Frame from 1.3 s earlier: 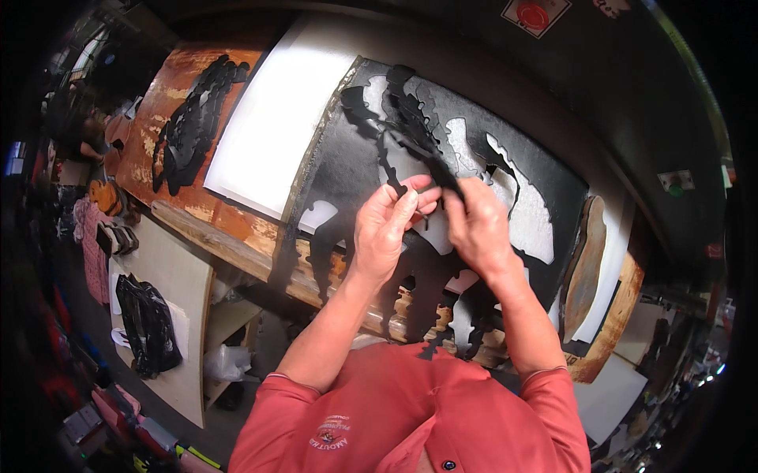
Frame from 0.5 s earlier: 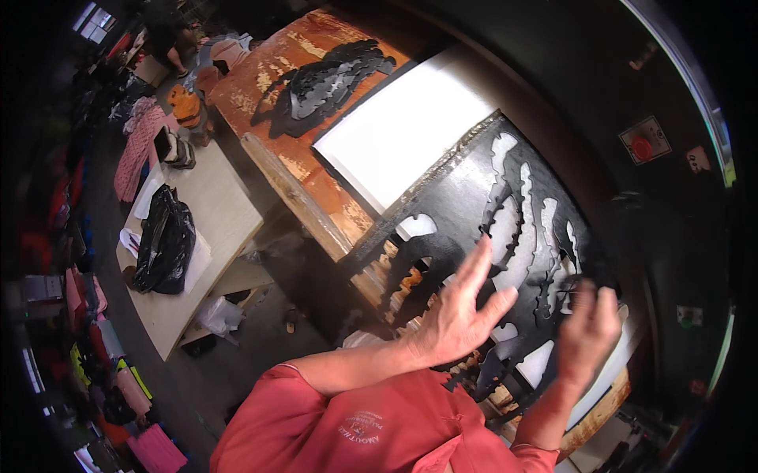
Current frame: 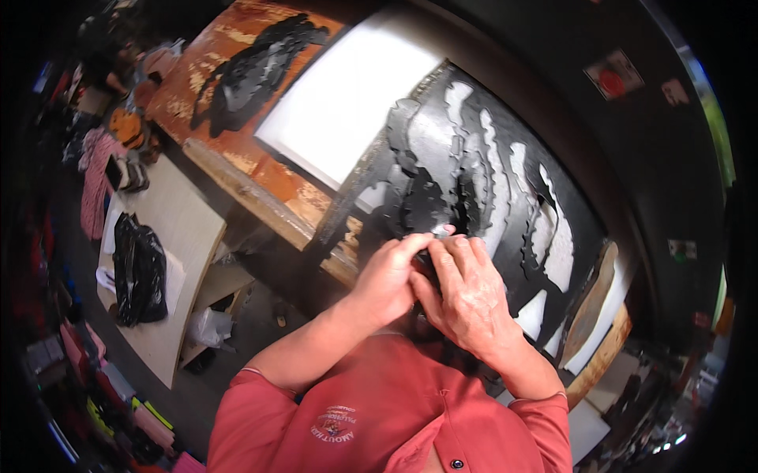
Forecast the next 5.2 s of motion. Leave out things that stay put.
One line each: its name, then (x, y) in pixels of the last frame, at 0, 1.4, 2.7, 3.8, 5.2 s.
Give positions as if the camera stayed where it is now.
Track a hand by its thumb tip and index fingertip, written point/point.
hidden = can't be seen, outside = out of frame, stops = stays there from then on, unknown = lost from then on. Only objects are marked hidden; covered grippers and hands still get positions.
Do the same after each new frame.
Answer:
bunch of black cut rubber pieces: (420, 177) outside (267, 70) stops
black rubber sheet with cut-out holes: (468, 213) (468, 213) (475, 225) (415, 225) (476, 453)
left hand: (430, 238)/(451, 236) outside (287, 97)/(291, 90) (269, 207)/(273, 209) (516, 372)/(532, 359)
right hand: (422, 279)/(433, 245) (487, 245)/(487, 236) (476, 244)/(481, 238) (562, 325)/(578, 318) outside

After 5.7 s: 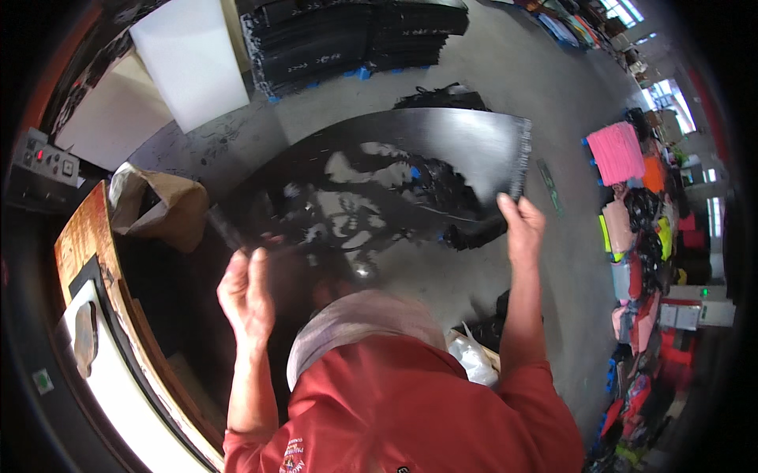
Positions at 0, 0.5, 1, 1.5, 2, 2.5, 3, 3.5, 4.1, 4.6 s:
black rubber sheet with cut-out holes: (373, 189) (549, 151) (454, 172) stops
uncut black rubber sheet: hidden hidden hidden outside outside outside outside outside outside (277, 30)
left hand: (260, 254)/(267, 239) (480, 129)/(486, 131) (428, 123)/(423, 132) (394, 104)/(394, 111) outside outside outside outside outside (234, 15)/(239, 19)
right hand: (501, 196)/(502, 206) (634, 138)/(631, 133) (531, 138)/(530, 142) (467, 206)/(464, 210) (458, 36)/(458, 39) (455, 9)/(468, 12) (460, 9)/(473, 15) outside outside outside

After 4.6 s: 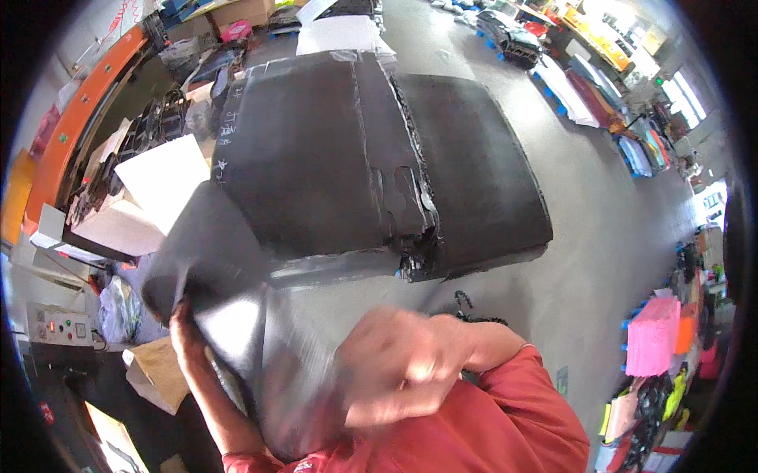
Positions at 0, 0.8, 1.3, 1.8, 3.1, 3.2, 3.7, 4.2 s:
uncut black rubber sheet: (243, 319) (265, 334) (301, 377) (254, 434) (190, 457) (191, 457) outside outside
left hand: (182, 296)/(194, 287) (225, 406)/(227, 408) (267, 440)/(273, 437) outside outside outside outside outside
right hand: (362, 421)/(354, 398) (333, 291)/(335, 290) (289, 330)/(294, 326) (212, 396)/(212, 392) (163, 425)/(166, 423) (164, 418)/(168, 418) (175, 430)/(181, 429) (197, 467)/(198, 466)

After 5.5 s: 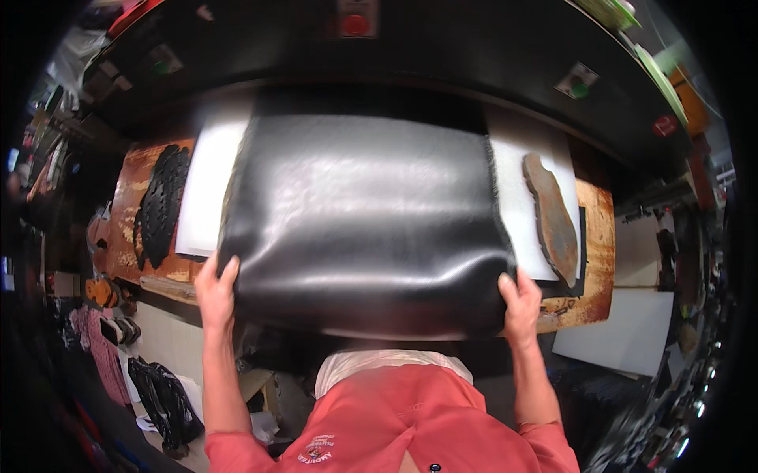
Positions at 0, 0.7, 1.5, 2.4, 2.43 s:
uncut black rubber sheet: (370, 213) (360, 175) (360, 182) (344, 178) (344, 178)
rusty sole-shaped cutting die: (552, 220) (552, 220) (544, 194) (423, 197) (403, 193)
left hand: (234, 264)/(231, 245) (243, 183)/(232, 177) (250, 186)/(243, 173) (252, 195)/(249, 179) (252, 196)/(249, 180)
right hand: (504, 281)/(500, 264) (491, 220)/(511, 220) (540, 221)/(559, 207) (427, 247)/(446, 197) (408, 242)/(428, 192)

